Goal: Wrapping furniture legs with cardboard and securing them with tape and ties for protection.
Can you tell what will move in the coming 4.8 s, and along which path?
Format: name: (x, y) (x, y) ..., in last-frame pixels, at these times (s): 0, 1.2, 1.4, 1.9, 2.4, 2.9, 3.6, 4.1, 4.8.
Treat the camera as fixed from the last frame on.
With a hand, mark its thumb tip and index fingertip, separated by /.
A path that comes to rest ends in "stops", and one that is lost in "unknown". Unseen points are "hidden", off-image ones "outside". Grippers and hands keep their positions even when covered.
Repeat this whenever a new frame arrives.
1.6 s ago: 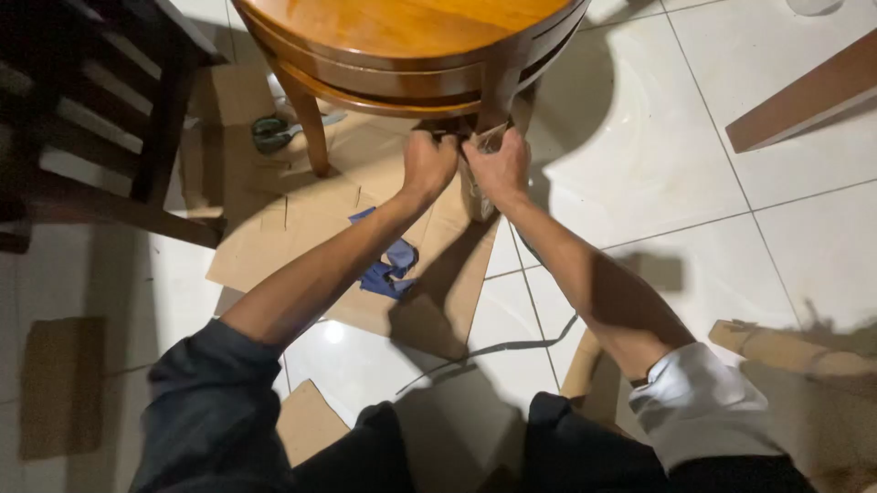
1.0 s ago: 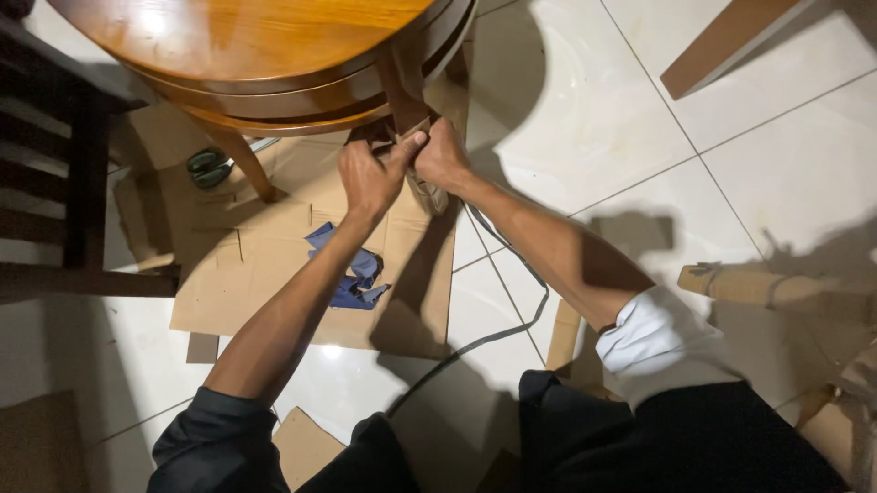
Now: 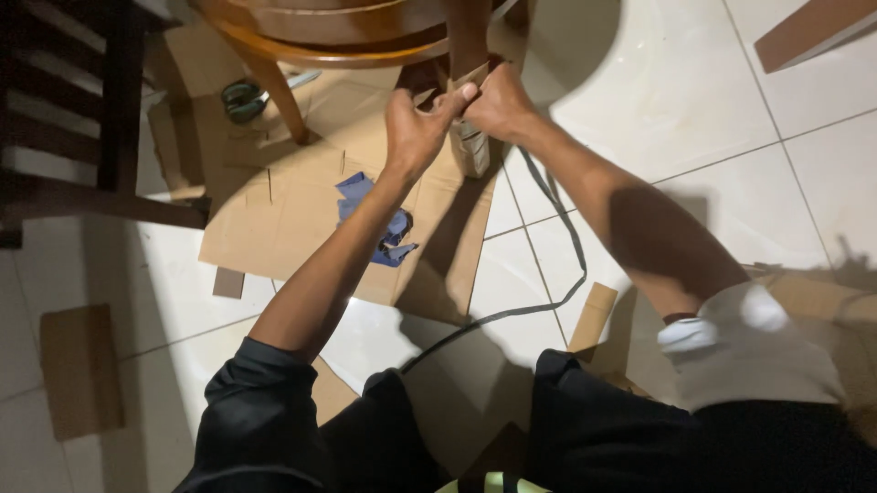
creased taped cardboard sleeve: (469, 134) (479, 127) (481, 127) (383, 162) stops
long grey plastic tie strip: (578, 281) (584, 284) (610, 284) (497, 298) (493, 294) (499, 291) (512, 285) (516, 287) (508, 288)
left hand: (476, 84)/(444, 118) (438, 95)/(442, 91) (439, 103)/(435, 92) (489, 214)/(498, 211) (407, 218)/(412, 211) (402, 171)/(405, 182) (403, 169)/(407, 172) (407, 172)/(388, 181) (398, 170)/(396, 175)
right hand: (443, 102)/(459, 111) (528, 93)/(523, 79) (570, 124)/(565, 121) (475, 269)/(479, 275) (433, 193)/(431, 195) (414, 183)/(417, 179) (410, 172)/(427, 160) (407, 170)/(420, 159) (416, 164)/(423, 166)

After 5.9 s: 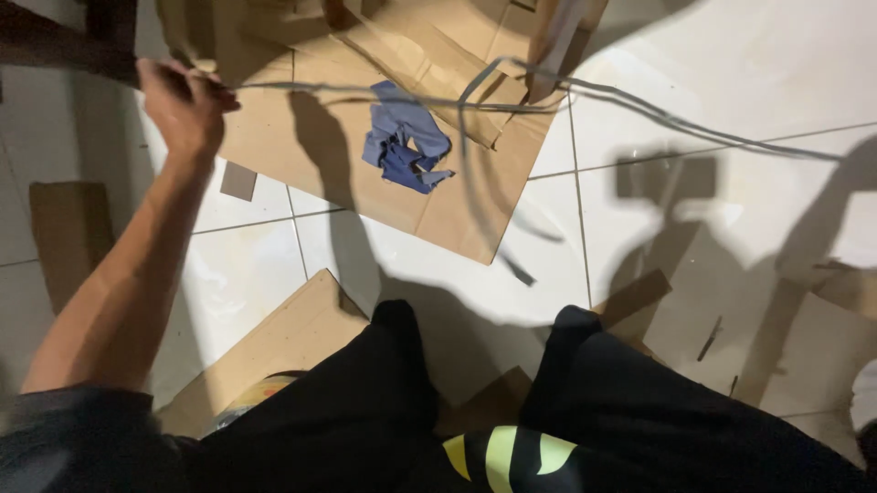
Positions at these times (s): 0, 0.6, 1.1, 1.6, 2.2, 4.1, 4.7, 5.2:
long grey plastic tie strip: (459, 104) (457, 135) (516, 115) (499, 92) (486, 155) (388, 198) (522, 81) (440, 85)
long grey plastic tie strip: hidden (761, 171) (670, 229) (732, 176) (657, 275) (742, 140) stops
left hand: (185, 71)/(181, 67) (275, 83)/(237, 32) (488, 134)/(499, 141) (375, 109)/(347, 132) (430, 145)/(390, 179) (388, 86)/(395, 91) (360, 101)/(347, 119) (277, 166)/(272, 168)

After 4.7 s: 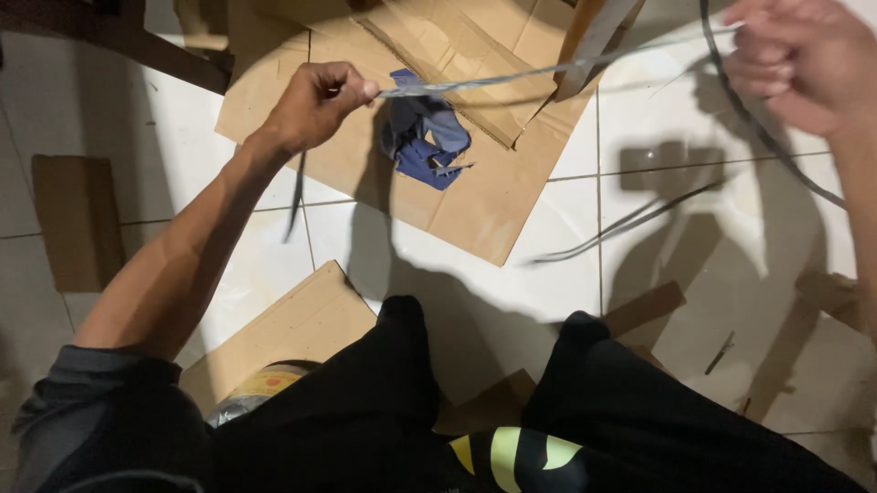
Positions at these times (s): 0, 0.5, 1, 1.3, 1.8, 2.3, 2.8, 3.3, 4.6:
creased taped cardboard sleeve: (469, 66) (469, 66) (469, 66) (472, 70) (614, 117) (603, 143) (646, 30) (648, 30) (624, 38)
long grey plastic tie strip: (548, 71) (455, 67) (520, 179) (535, 221) (576, 224) (624, 221) (637, 114) hidden (618, 220)
left hand: (374, 83)/(360, 101) (282, 144)/(277, 146) (380, 143)/(359, 146) (424, 64)/(406, 75) (514, 121)/(507, 113) (565, 87)/(573, 91) (586, 43)/outside (611, 6)/outside (601, 21)/(561, 2)

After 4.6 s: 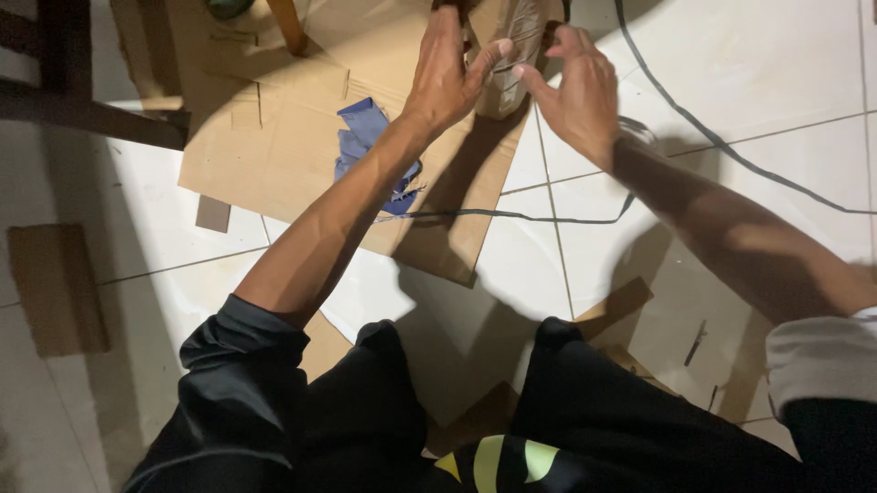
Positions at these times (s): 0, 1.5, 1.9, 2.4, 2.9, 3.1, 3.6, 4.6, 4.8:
creased taped cardboard sleeve: (511, 55) (514, 33) (513, 41) (515, 36) (513, 46) (516, 44) (518, 35) (513, 40) (506, 42)
long grey plastic tie strip: (562, 219) (588, 206) (601, 203) (603, 205) (590, 257) (592, 250) (587, 240) (575, 243) (567, 231)
left hand: (507, 39)/(472, 25) (526, 100)/(485, 74) (526, 93)/(498, 66) (527, 92)/(519, 68) (533, 90)/(518, 75) (534, 89)/(520, 71) (536, 87)/(529, 68) (484, 104)/(486, 112) (498, 106)/(486, 122)
right hand: (520, 68)/(550, 41) (488, 79)/(497, 67) (499, 77)/(513, 82) (497, 82)/(511, 70) (551, 74)/(545, 92) (536, 88)/(538, 100) (498, 99)/(504, 85) (488, 94)/(507, 84) (488, 97)/(528, 88)

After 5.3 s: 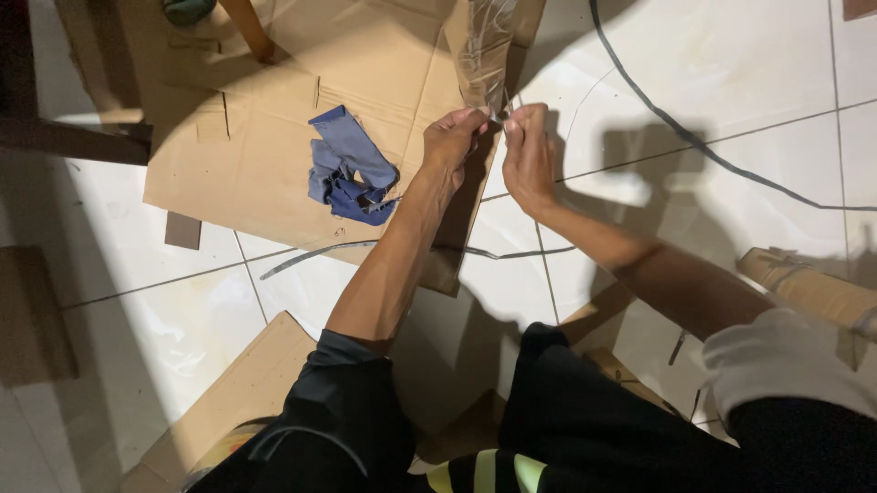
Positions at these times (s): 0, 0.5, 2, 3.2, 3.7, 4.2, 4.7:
long grey plastic tie strip: (534, 253) (492, 284) (494, 267) (483, 268) (483, 263) stops
right hand: (515, 119)/(514, 114) (487, 143)/(481, 140) (485, 106)/(483, 110) (498, 111)/(503, 115) (505, 114)/(497, 118) (493, 97)/(495, 105) (495, 95)/(495, 111)

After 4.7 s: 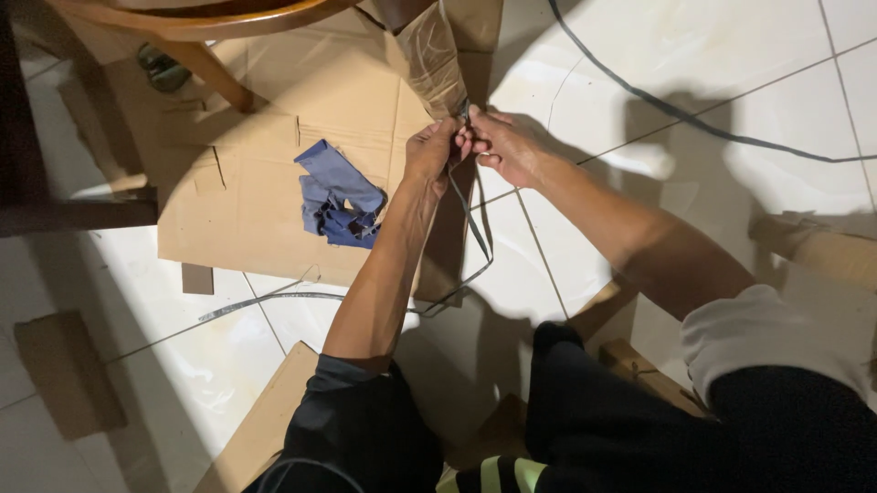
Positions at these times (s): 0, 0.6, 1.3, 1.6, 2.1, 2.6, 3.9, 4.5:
long grey plastic tie strip: (480, 271) (479, 268) (480, 269) (482, 269) (483, 272) (482, 269) (471, 291) (467, 279)
left hand: (467, 121)/(462, 128) (466, 123)/(459, 129) (460, 128)/(450, 134) (459, 127)/(448, 134) (453, 129)/(453, 134) (457, 124)/(453, 130) (442, 127)/(450, 142) (432, 138)/(436, 160)
right hand: (463, 111)/(468, 125) (459, 111)/(466, 127) (455, 117)/(462, 134) (457, 116)/(465, 131) (466, 119)/(474, 116) (469, 109)/(469, 112) (475, 99)/(473, 99) (476, 94)/(476, 91)

